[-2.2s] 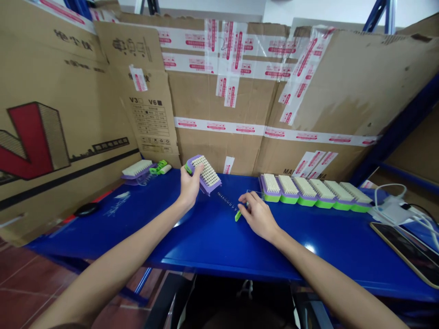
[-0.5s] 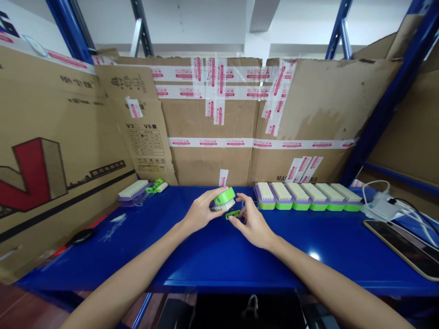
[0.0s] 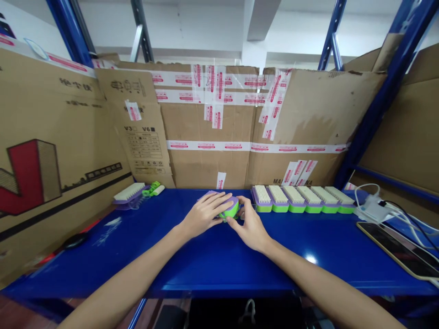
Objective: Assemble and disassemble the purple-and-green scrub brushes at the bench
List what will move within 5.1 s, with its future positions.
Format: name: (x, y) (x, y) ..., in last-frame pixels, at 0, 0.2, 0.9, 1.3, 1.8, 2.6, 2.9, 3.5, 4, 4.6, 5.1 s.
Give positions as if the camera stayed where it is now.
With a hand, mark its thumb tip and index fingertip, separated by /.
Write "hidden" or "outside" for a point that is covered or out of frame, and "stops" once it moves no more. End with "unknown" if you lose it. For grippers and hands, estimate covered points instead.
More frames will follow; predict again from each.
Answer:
left hand: (226, 218)/(235, 202) (228, 219)/(237, 205) (222, 212)/(224, 195) (222, 215)/(225, 196) (226, 224)/(229, 203) (228, 222)/(228, 201) (225, 220)/(228, 201) (226, 215)/(218, 186) (228, 211)/(218, 195) (220, 204)/(221, 196) (220, 203)/(220, 197)
right hand: (227, 218)/(235, 199) (227, 218)/(235, 200) (235, 211)/(241, 196) (235, 212)/(242, 195) (234, 212)/(239, 204) (235, 212)/(237, 198) (233, 214)/(238, 198) (236, 208)/(245, 193) (233, 213)/(241, 195) (232, 211)/(240, 191) (234, 211)/(238, 191)

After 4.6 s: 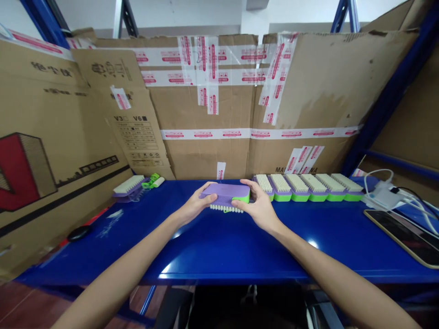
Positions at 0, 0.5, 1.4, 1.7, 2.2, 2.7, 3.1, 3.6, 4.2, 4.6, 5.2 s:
purple-and-green scrub brush: (226, 196) (227, 196) (223, 200) (226, 200) (228, 199) (226, 208) (226, 212) (226, 202) (226, 203) (225, 204) (224, 207)
left hand: (218, 195)/(220, 186) (219, 194)/(220, 188) (216, 188)/(222, 188) (224, 189)/(226, 191) (222, 189)/(225, 191) (228, 219)/(228, 189) (227, 228)/(227, 201) (224, 215)/(226, 189) (221, 212)/(224, 191) (213, 196)/(221, 194) (209, 197)/(220, 194)
right hand: (231, 202)/(240, 181) (233, 202)/(237, 181) (230, 215)/(231, 183) (229, 213)/(233, 181) (229, 214)/(233, 183) (225, 222)/(228, 193) (226, 228)/(227, 200) (228, 216)/(232, 189) (229, 217)/(235, 188) (226, 215)/(233, 186) (224, 221)/(229, 187)

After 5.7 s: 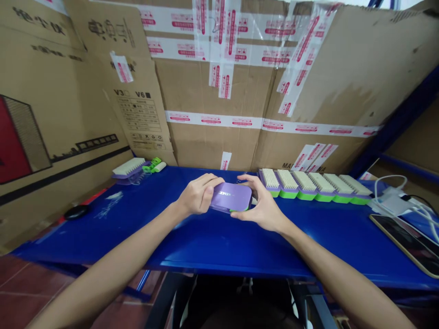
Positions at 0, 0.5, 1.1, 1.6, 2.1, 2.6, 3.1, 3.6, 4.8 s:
right hand: (228, 215)/(237, 179) (227, 212)/(238, 172) (228, 211)/(240, 180) (230, 208)/(240, 181) stops

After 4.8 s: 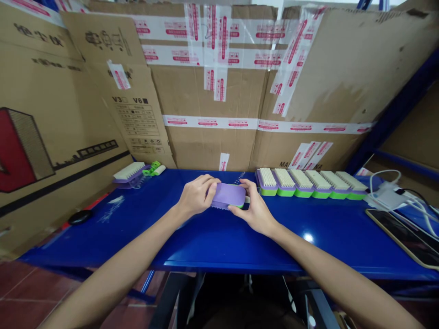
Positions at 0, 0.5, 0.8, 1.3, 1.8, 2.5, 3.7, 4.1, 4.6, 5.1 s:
right hand: (229, 207)/(239, 181) (229, 207)/(240, 181) (228, 207)/(240, 181) (228, 209)/(237, 182) (226, 211)/(235, 181) (224, 207)/(236, 175) (232, 207)/(233, 179) (231, 201)/(238, 172) (228, 202)/(237, 184) (232, 199)/(236, 184)

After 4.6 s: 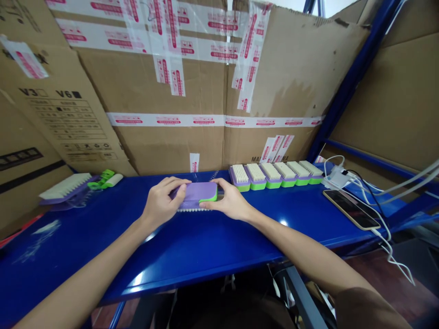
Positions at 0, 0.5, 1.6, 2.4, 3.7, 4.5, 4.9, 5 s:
right hand: (197, 206)/(207, 184) (199, 201)/(206, 185) (195, 208)/(200, 186) (191, 207)/(204, 185) (190, 210)/(204, 183) (192, 217)/(202, 189) (190, 210)/(207, 184) (190, 211)/(206, 185)

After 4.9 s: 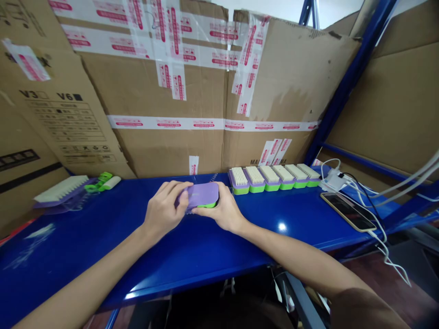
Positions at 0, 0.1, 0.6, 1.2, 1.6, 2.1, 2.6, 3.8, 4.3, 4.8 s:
purple-and-green scrub brush: (199, 196) (199, 197) (198, 198) (195, 196) (194, 196) (198, 199) (196, 199) (197, 205) (194, 198) (194, 200)
right hand: (190, 213)/(207, 187) (190, 213)/(206, 187) (193, 214)/(204, 187) (196, 210)/(207, 179) (197, 208)/(208, 179) (195, 212)/(209, 178) (193, 214)/(207, 179) (191, 224)/(203, 185) (196, 214)/(209, 181) (196, 213)/(211, 179)

